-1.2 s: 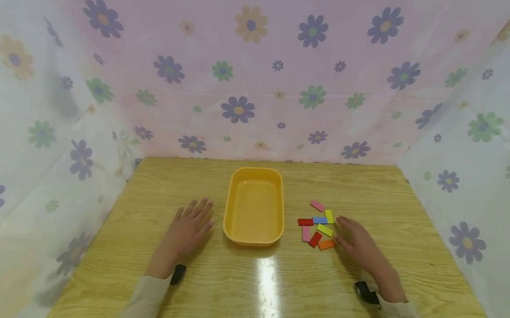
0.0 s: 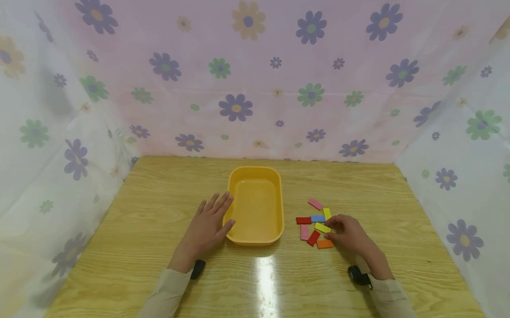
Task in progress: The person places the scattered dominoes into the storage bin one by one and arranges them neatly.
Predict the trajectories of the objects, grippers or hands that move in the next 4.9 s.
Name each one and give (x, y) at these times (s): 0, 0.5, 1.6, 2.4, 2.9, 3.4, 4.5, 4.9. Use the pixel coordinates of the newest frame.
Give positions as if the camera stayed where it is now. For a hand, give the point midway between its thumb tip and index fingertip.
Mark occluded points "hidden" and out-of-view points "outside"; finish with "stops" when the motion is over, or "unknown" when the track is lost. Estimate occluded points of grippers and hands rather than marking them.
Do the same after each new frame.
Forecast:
yellow domino: (323, 228) (323, 228) (326, 227) (321, 224) (311, 220) (299, 220) (276, 209) (265, 200)
right hand: (319, 231) (319, 230) (323, 230) (319, 225) (310, 220) (299, 216) (278, 205) (267, 196)

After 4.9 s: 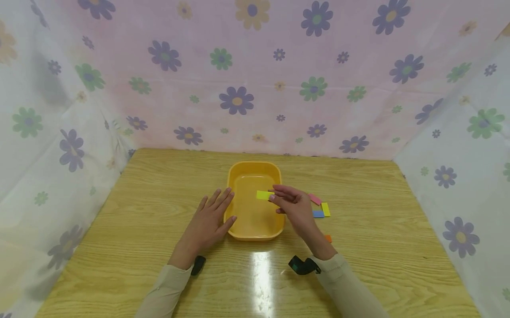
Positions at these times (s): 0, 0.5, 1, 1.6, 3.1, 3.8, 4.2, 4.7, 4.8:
yellow domino: (265, 195) (255, 182) (251, 174) (249, 171) (247, 180) stops
right hand: (267, 192) (257, 179) (252, 170) (248, 167) (245, 176) (246, 178) stops

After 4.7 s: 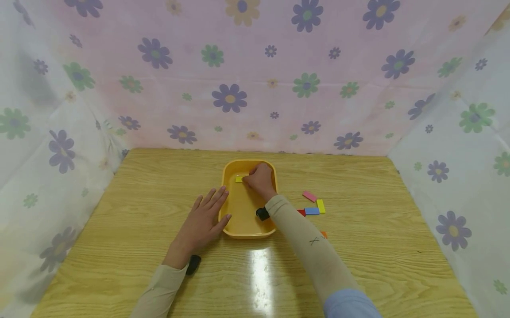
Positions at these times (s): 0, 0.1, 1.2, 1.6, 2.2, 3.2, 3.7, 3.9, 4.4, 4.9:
right hand: (241, 179) (241, 179) (250, 155) (269, 160) (303, 177) (319, 200) (319, 204) stops

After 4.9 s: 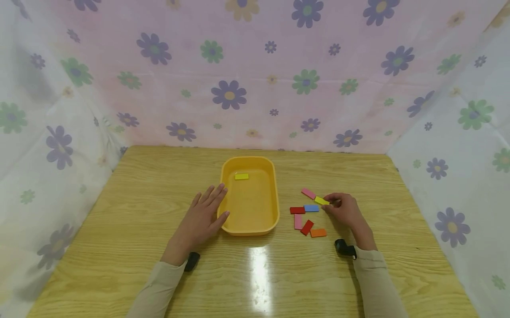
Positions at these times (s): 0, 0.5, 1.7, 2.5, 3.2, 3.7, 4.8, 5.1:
yellow domino: (322, 201) (322, 201) (324, 201) (315, 204) (299, 208) (292, 205) (265, 190) (257, 181)
right hand: (318, 203) (318, 204) (320, 203) (311, 205) (298, 208) (293, 202) (266, 186) (257, 177)

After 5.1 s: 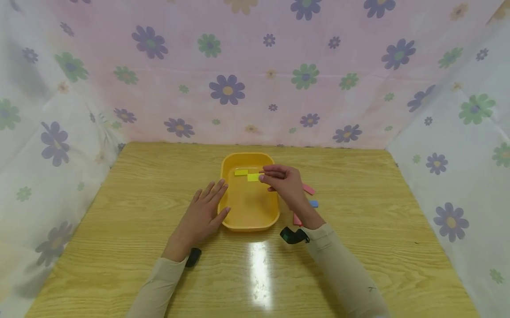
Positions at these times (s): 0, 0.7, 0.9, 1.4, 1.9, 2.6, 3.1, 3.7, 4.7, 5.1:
yellow domino: (256, 178) (245, 164) (243, 163) (240, 175) stops
right hand: (256, 173) (244, 159) (242, 159) (238, 170) (240, 175) (239, 174) (239, 173) (261, 161) (308, 189) (309, 190)

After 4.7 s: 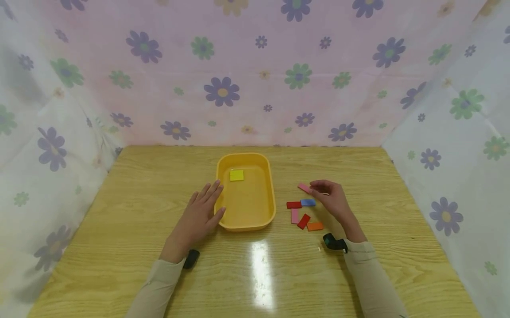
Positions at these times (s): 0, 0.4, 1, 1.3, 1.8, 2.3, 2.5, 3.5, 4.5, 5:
pink domino: (304, 188) (305, 188) (305, 187) (305, 188) (305, 189) (306, 189) (306, 189) (301, 184) (276, 190) (260, 184)
right hand: (304, 188) (305, 189) (299, 187) (298, 188) (299, 189) (299, 190) (299, 190) (295, 184) (276, 186) (260, 178)

